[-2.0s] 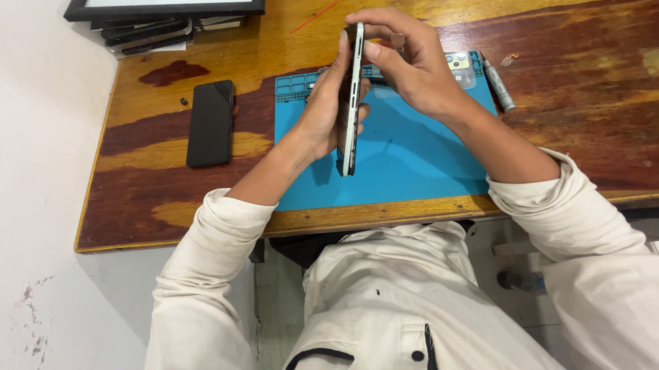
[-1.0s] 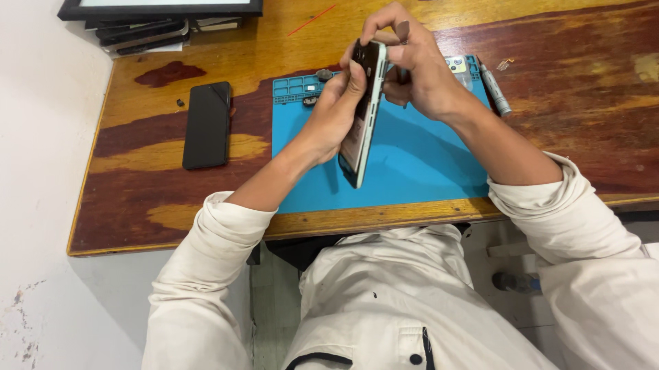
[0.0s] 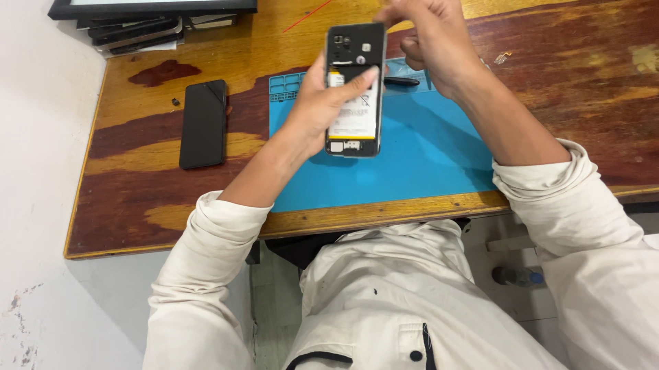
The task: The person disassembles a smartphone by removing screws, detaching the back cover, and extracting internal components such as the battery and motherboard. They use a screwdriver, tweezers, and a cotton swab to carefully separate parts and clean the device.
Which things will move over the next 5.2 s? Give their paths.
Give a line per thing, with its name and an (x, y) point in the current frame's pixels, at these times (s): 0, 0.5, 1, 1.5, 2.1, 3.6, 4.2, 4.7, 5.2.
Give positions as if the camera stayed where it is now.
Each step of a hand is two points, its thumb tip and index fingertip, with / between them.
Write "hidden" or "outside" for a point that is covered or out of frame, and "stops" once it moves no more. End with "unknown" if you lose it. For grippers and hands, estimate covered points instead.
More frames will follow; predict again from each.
opened smartphone body: (354, 92) (344, 95) (281, 45) (275, 41) (267, 45) (286, 76) (306, 77) (317, 86) (318, 89)
black phone midframe with camera cover: (355, 53) (353, 55) (374, 112) (343, 132) stops
L-shaped phone frame edge piece: hidden hidden hidden hidden hidden hidden (329, 98) (346, 106) (347, 107)
flat metal pry tool: (406, 38) (412, 34) (384, 52) (382, 113) (370, 69) (344, 127) (371, 121) (381, 112) (389, 123)
white phone battery with yellow edges: (353, 106) (345, 103) (286, 49) (279, 45) (277, 52) (292, 88) hidden hidden hidden
left hand: (376, 74)/(365, 51) (315, 35)/(354, 48) (230, 10)/(270, 3) (228, 4)/outside (224, 13)/outside (261, 45)/(302, 35) (287, 50)/(298, 58) (307, 56)/(315, 65) (314, 61)/(319, 68)
right hand: (399, 4)/(388, 23) (383, 32)/(380, 24) (368, 75)/(356, 75) (381, 156)/(378, 137) (361, 76)/(364, 70) (351, 140)/(346, 127) (352, 126)/(346, 107) (357, 111)/(351, 100) (357, 117)/(351, 109)

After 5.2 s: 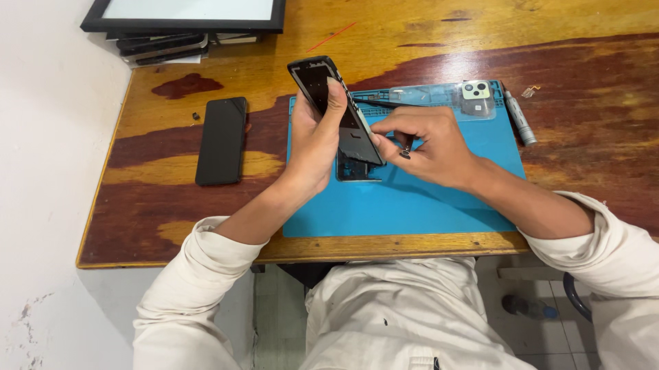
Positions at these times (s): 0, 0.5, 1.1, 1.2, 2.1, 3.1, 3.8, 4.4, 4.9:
opened smartphone body: (337, 111) (336, 114) (297, 105) (312, 114) (322, 150) (326, 148) (326, 146) (305, 135) (313, 146)
black phone midframe with camera cover: (358, 169) (358, 169) (358, 169) (358, 169) (378, 153) (377, 155) (377, 152) (369, 156) (368, 152)
L-shaped phone frame edge piece: (366, 131) (369, 121) (404, 172) (398, 177) (395, 177) (390, 178) (391, 175) (404, 175) (411, 175)
flat metal pry tool: (407, 149) (402, 151) (414, 165) (418, 168) (407, 170) (396, 172) (392, 170) (453, 126) (446, 136)
left hand: (336, 84)/(339, 89) (338, 96)/(335, 86) (328, 83)/(317, 87) (351, 118)/(328, 103) (349, 184)/(339, 124) (351, 184)/(338, 131) (352, 178)/(340, 118) (335, 166)/(313, 111) (332, 181)/(320, 128)
right hand: (374, 141)/(369, 132) (373, 134)/(376, 130) (416, 180)/(408, 171) (420, 181)/(411, 173) (412, 183)/(400, 175) (399, 181)/(387, 175) (385, 187)/(383, 166) (451, 150)/(455, 142) (441, 194)/(437, 119)

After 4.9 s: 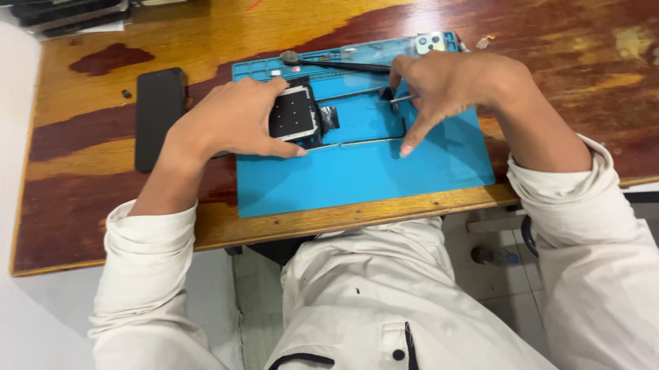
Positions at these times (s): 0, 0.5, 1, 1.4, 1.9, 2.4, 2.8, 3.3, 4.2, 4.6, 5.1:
opened smartphone body: (271, 119) (218, 138) (166, 181) (221, 140) (253, 88) (260, 105) (259, 108) (269, 118) (265, 115) stops
black phone midframe with camera cover: (324, 120) (270, 131) (233, 170) (284, 145) (324, 102) (513, 11) (490, 42) (488, 37) stops
L-shaped phone frame edge piece: (376, 141) (368, 143) (366, 142) (376, 155) (376, 155) (376, 155) (376, 155) (367, 156) (495, 89) (480, 100) (481, 103)
flat metal pry tool: (407, 98) (389, 110) (390, 112) (397, 111) (376, 82) (559, 19) (543, 34) (378, 147) (493, 50) (481, 55) (481, 55)
left hand: (295, 155)/(276, 99) (249, 174)/(214, 131) (210, 212)/(186, 170) (250, 176)/(237, 128) (284, 133)/(282, 68) (287, 141)/(283, 86) (286, 146)/(280, 89) (293, 154)/(282, 108) (292, 151)/(277, 105) stops
right hand: (406, 157)/(397, 80) (390, 152)/(388, 125) (390, 149)/(388, 124) (395, 147)/(397, 134) (369, 93)/(363, 82) (539, 51)/(552, 31) (528, 68)/(535, 54) (377, 171)/(372, 156) (483, 73)/(501, 70) (473, 77)/(487, 73) (474, 82)/(486, 75)

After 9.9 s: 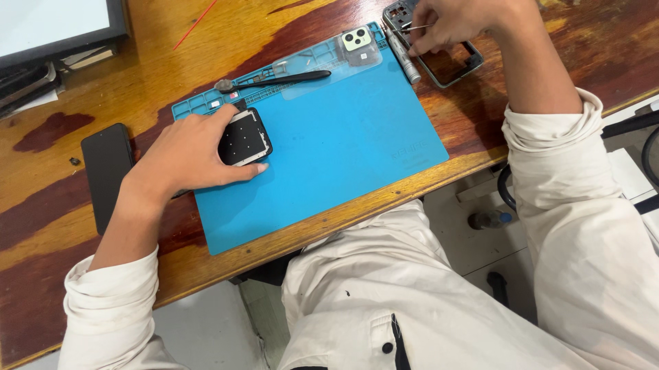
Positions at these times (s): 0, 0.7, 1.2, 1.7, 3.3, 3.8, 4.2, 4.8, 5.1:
opened smartphone body: (222, 144) (223, 144) (222, 143) (223, 143) (221, 130) (235, 128) (268, 137) (266, 148) (264, 162)
flat metal pry tool: (420, 27) (410, 20) (410, 22) (423, 16) outside (305, 39) (325, 31) (300, 24) (313, 61)
white phone battery with yellow edges: hidden hidden hidden hidden hidden (241, 145) (270, 151) (262, 161) (257, 168)
left hand: (258, 173)/(234, 128) (258, 171)/(234, 128) (258, 172)/(233, 128) (258, 172)/(233, 128) (259, 142)/(250, 103) (185, 86)/(274, 90) (225, 78)/(295, 94) (269, 145)/(283, 129) (270, 159)/(276, 147)
right hand: (415, 51)/(424, 40) (393, 29)/(408, 29) (398, 32)/(409, 35) (406, 27)/(420, 35) outside (307, 50)/(294, 38) (316, 30)/(330, 26) (318, 46)/(297, 31) (329, 59)/(302, 55)

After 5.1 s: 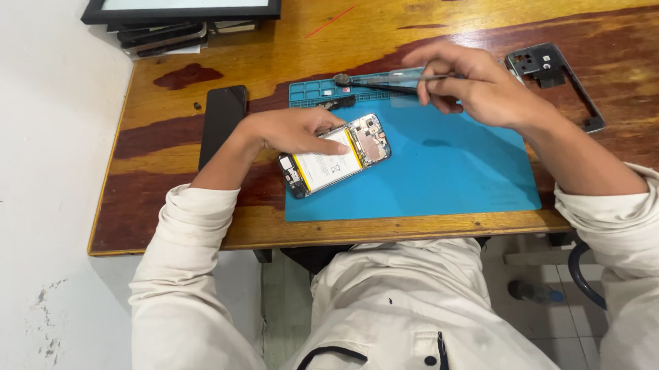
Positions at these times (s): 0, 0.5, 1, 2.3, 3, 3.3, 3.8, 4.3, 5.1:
opened smartphone body: (335, 156) (333, 155) (335, 156) (348, 106) (369, 110) (365, 108) (329, 105) (338, 111) (318, 108)
flat metal pry tool: (417, 79) (417, 117) (414, 119) (411, 59) (387, 71) (387, 70) (474, 16) (466, 25) (404, 67)
white phone battery with yellow edges: (326, 160) (325, 159) (327, 160) (342, 122) (393, 130) (394, 127) (463, 81) (469, 82) hidden
left hand: (342, 155)/(349, 147) (345, 168)/(345, 154) (348, 168)/(347, 154) (359, 107)/(361, 76) (380, 115)/(358, 77) (379, 114)/(343, 61) (323, 75)/(364, 77) (323, 73)/(375, 81) (334, 68)/(343, 74)
right hand: (432, 81)/(408, 71) (413, 115)/(420, 119) (412, 118)/(425, 119) (428, 50)/(440, 90) (363, 160)/(384, 112) (367, 143)/(383, 111) (440, 53)/(469, 21) (445, 74)/(477, 41) (419, 72)/(422, 76)

